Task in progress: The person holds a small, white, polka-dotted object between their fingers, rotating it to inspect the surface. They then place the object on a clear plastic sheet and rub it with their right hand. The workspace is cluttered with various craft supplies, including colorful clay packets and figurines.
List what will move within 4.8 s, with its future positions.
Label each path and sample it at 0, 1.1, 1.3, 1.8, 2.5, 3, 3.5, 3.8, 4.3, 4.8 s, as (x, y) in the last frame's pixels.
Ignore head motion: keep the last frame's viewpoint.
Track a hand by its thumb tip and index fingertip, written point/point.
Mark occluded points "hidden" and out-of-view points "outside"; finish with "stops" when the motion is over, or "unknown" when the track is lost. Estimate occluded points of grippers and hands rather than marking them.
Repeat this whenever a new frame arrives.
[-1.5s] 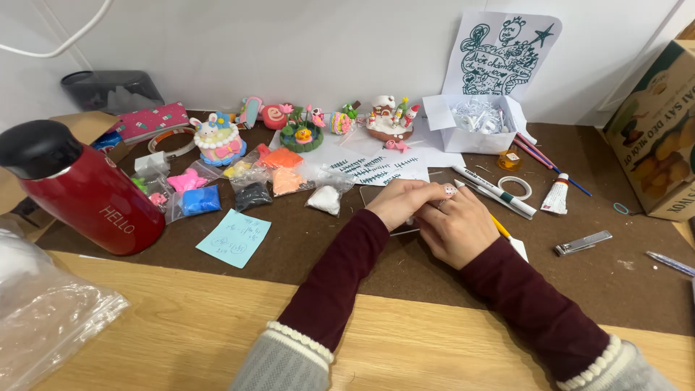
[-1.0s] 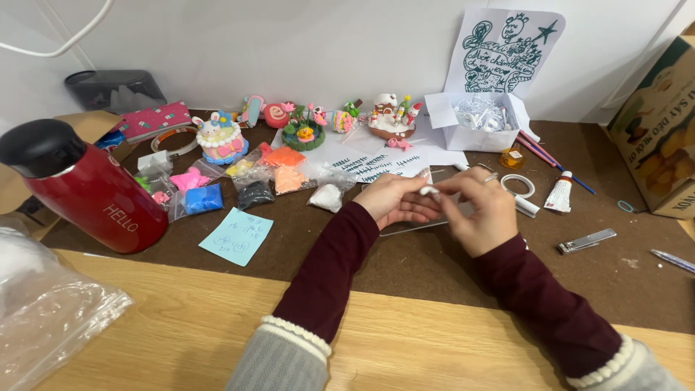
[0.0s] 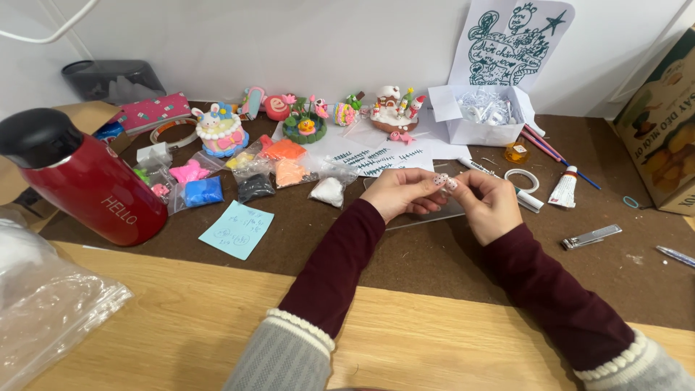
right hand: (445, 177)/(444, 187) (444, 183)/(440, 174) (432, 193)/(437, 178) (449, 190)/(456, 193) (452, 181)/(454, 173) (443, 190)/(442, 163) (453, 175)/(457, 179) (443, 187)/(448, 181) (449, 182)/(449, 175) (448, 184)/(450, 173)

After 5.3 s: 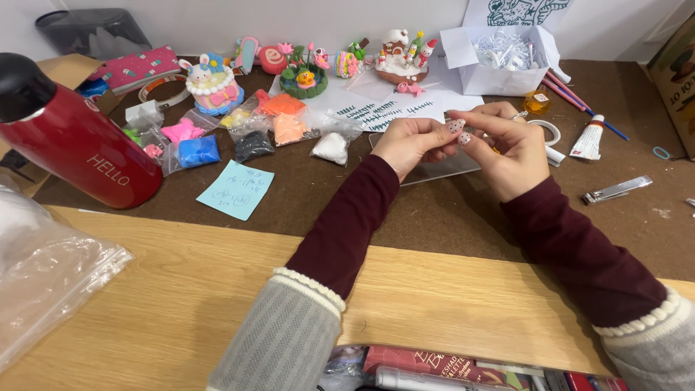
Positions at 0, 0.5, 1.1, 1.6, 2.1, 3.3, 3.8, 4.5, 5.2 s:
left hand: (458, 126)/(456, 138) (453, 116)/(453, 140) (462, 119)/(460, 138) (461, 117)/(465, 136) (459, 123)/(456, 146) (452, 129)/(450, 132) (462, 130)/(462, 137) (448, 125)/(455, 139) (443, 127)/(445, 130)
right hand: (457, 135)/(457, 108) (462, 131)/(463, 128) (453, 134)/(463, 111) (461, 131)/(466, 116) (458, 137)/(459, 129) (464, 135)/(468, 128) (460, 139)/(472, 120) (459, 139)/(467, 130) (466, 127)/(469, 117)

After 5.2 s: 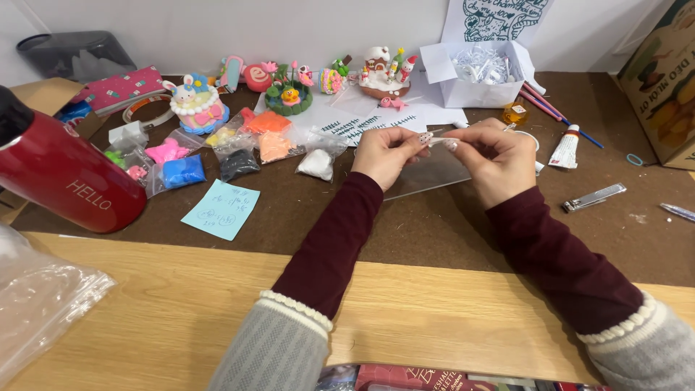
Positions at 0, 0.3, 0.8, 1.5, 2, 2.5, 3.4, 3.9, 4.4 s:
small piece of white clay: (437, 140) (441, 149) (437, 153) (434, 154) (441, 150) (438, 157) (442, 148) stops
left hand: (425, 141)/(427, 144) (441, 147)/(442, 149) (432, 139)/(432, 152) (432, 148)/(434, 149) (440, 144)/(445, 156) (441, 149)/(441, 158) (440, 142)/(442, 156) (436, 145)/(437, 152) (442, 140)/(446, 146)
right hand: (446, 142)/(448, 132) (443, 147)/(437, 130) (433, 160)/(436, 147) (435, 160)/(435, 129) (439, 154)/(440, 135) (435, 160)/(434, 138) (440, 151)/(438, 139) (440, 150)/(442, 140) (446, 144)/(446, 129)

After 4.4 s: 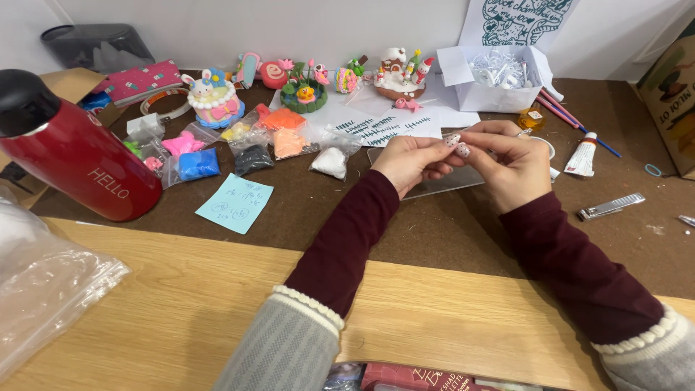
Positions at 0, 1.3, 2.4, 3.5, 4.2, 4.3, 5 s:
small piece of white clay: (456, 146) (455, 158) (455, 162) (453, 154) (452, 153) (451, 153) (440, 161)
left hand: (456, 143)/(460, 149) (458, 150)/(453, 161) (453, 155)/(454, 165) (444, 151)/(447, 161) (449, 155)/(449, 159) (449, 153)/(446, 159) (438, 165)/(440, 171)
right hand: (461, 147)/(461, 133) (452, 161)/(457, 155) (452, 166)/(457, 147) (459, 155)/(458, 149) (456, 152)/(451, 132) (457, 150)/(451, 131) (446, 160)/(448, 154)

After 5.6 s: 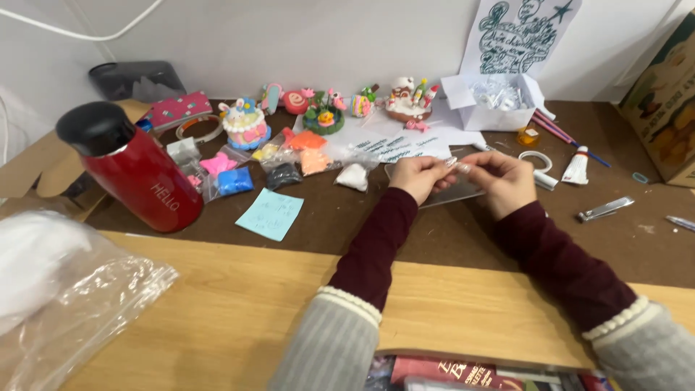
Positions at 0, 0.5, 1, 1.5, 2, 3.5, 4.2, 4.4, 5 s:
left hand: (452, 165)/(454, 171) (460, 163)/(463, 170) (458, 151)/(460, 164) (439, 164)/(443, 172) (455, 164)/(459, 171) (457, 166)/(457, 169) (461, 158)/(455, 170) (464, 158)/(468, 170) (453, 165)/(457, 172)

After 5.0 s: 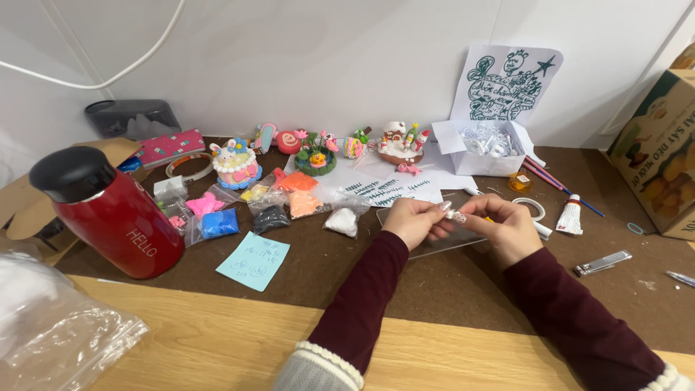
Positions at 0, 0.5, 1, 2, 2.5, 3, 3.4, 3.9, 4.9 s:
small piece of white clay: (451, 214) (457, 212) (457, 217) (451, 224) (458, 208) (451, 218) (415, 208) (420, 216) (421, 222)
left hand: (447, 209)/(451, 216) (452, 213)/(450, 216) (456, 215)/(458, 223) (450, 222)/(449, 228) (433, 212)/(437, 220) (440, 218)/(442, 223) (414, 203)/(417, 211) (413, 215)/(414, 220) (412, 222)/(422, 215)
right hand: (459, 221)/(462, 213) (462, 217)/(461, 210) (453, 223)/(454, 214) (449, 230)/(452, 221) (480, 207)/(479, 204) (461, 217)/(461, 211) (453, 231)/(452, 223) (447, 241)/(447, 220) (447, 239)/(441, 224)

